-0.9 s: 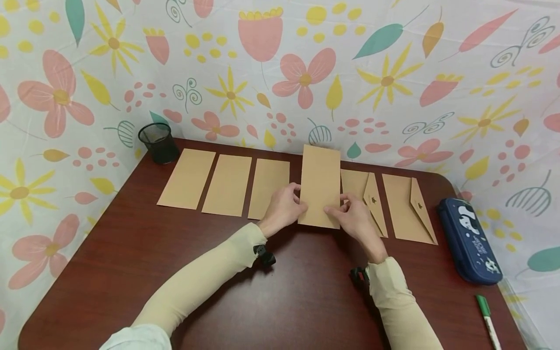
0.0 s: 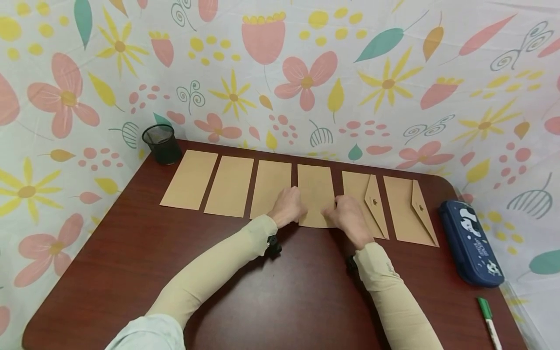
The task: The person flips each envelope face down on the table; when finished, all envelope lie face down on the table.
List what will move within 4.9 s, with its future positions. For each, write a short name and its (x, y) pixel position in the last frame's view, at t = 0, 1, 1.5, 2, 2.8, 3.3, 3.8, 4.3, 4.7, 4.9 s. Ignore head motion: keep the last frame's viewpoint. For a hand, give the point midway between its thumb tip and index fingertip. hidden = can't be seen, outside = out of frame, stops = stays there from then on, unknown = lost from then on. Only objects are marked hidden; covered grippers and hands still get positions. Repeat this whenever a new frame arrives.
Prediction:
brown paper envelope: (364, 203) (364, 203) (364, 203) (364, 203) (366, 204) (369, 197) (368, 195) (364, 194) stops
left hand: (309, 213) (319, 203) (329, 208) (339, 213) (349, 212) (354, 208) stops
right hand: (338, 212) (361, 207) (381, 225) (387, 221) (401, 222) (404, 217) (401, 215) (390, 203) stops

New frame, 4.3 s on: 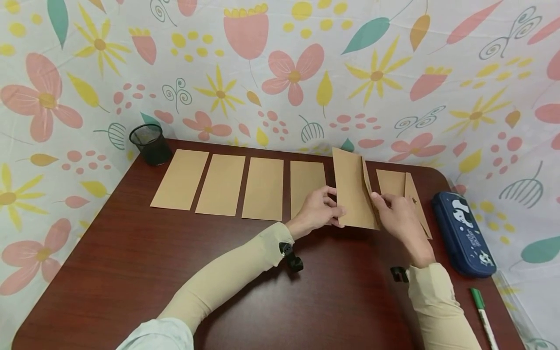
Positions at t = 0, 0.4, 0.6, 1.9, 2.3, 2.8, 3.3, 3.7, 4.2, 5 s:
brown paper envelope: (355, 190) (355, 188) (356, 187) (356, 186) (349, 183) (347, 181) (351, 184) (353, 183) (354, 188) (355, 195)
left hand: (353, 203) (352, 202) (350, 203) (373, 201) (365, 192) (356, 195) (350, 197) (350, 197) (347, 201) (348, 218)
right hand: (382, 197) (379, 200) (380, 200) (376, 194) (364, 198) (354, 204) (365, 202) (376, 199) (380, 200) (379, 213)

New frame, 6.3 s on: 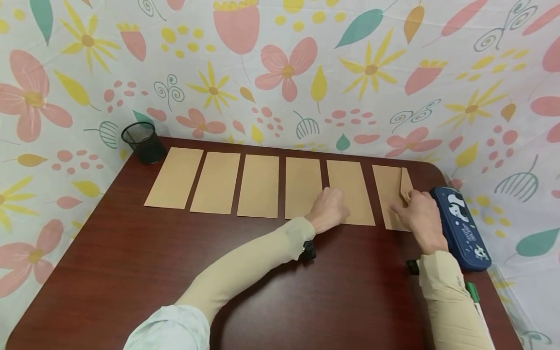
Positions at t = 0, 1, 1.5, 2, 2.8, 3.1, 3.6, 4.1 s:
brown paper envelope: (396, 197) (397, 198) (400, 197) (407, 194) (403, 190) (403, 188) (399, 188) (399, 186)
left hand: (348, 210) (364, 216) (379, 208) (386, 211) (396, 204) (395, 202) (393, 201) (387, 200)
right hand: (409, 204) (426, 219) (435, 212) (446, 213) (447, 210) (439, 202) (428, 198) (424, 199)

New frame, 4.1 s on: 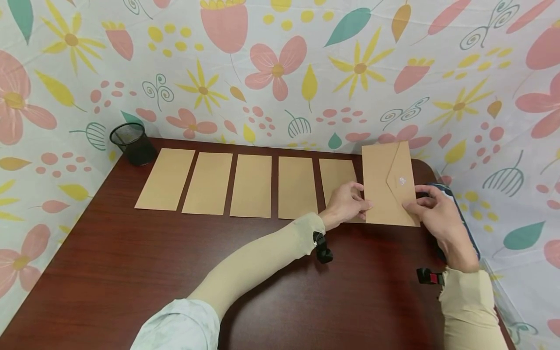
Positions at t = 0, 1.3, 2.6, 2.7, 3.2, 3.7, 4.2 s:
left hand: (379, 197) (400, 189) (382, 194) (379, 189) (383, 202) (384, 209) (385, 212)
right hand: (414, 196) (401, 192) (409, 193) (411, 194) (416, 197) (414, 210) (413, 217)

